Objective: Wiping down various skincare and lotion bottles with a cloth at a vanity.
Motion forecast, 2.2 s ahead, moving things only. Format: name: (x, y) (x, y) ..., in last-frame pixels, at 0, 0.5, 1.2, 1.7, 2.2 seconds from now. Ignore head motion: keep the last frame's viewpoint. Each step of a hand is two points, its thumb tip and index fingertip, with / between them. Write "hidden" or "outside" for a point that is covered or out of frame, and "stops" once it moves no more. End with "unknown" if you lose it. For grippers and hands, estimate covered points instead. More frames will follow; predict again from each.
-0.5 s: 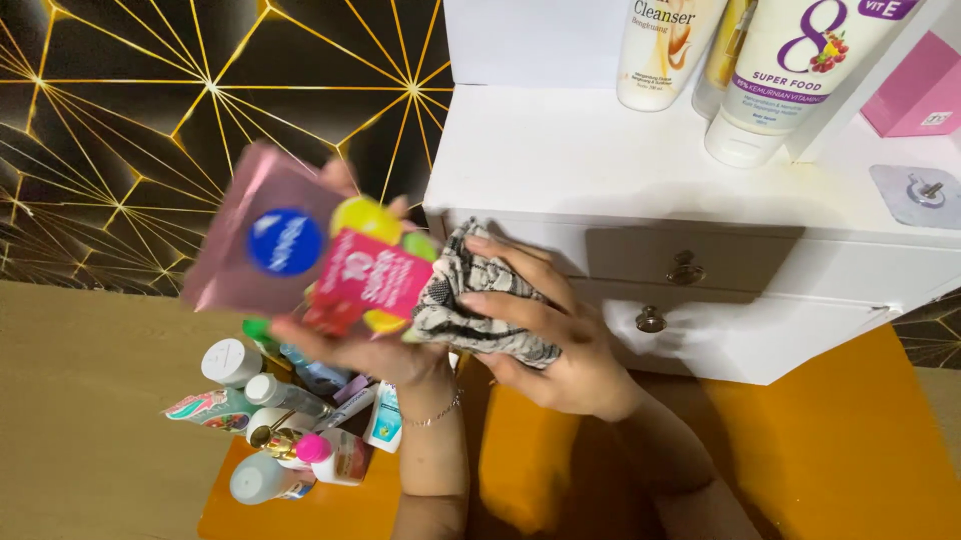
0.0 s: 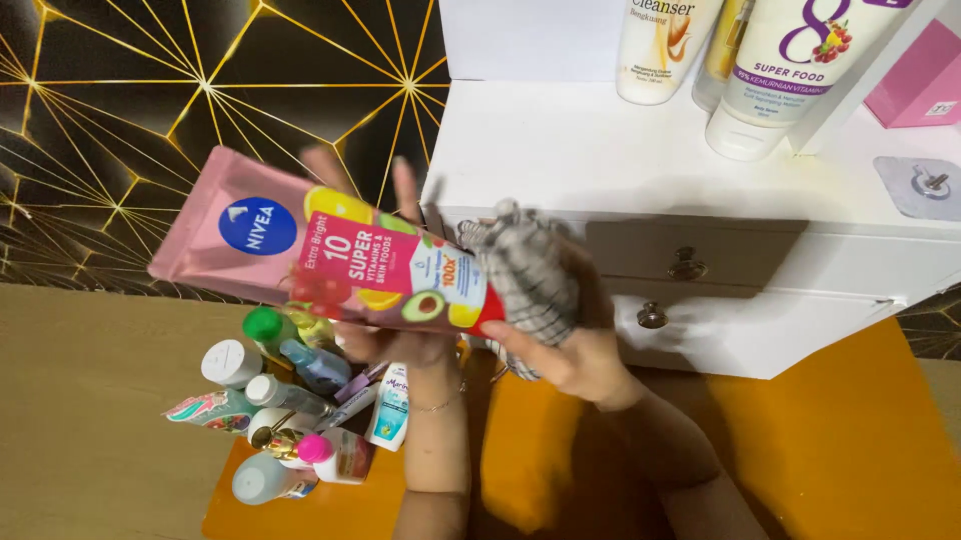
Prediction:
pink Nivea lotion tube: (333, 258) (347, 248) (440, 204) (450, 238) (447, 236)
black and white checkered cloth: (529, 282) (515, 269) (484, 283) (480, 319) (502, 286)
left hand: (283, 329)/(290, 182) (399, 289)/(354, 191) (426, 263)/(461, 191) (435, 326)/(423, 234) (421, 307)/(441, 178)
right hand: (489, 335)/(515, 264) (511, 299)/(492, 220) (463, 346)/(462, 298) (452, 377)/(467, 330) (490, 346)/(494, 294)

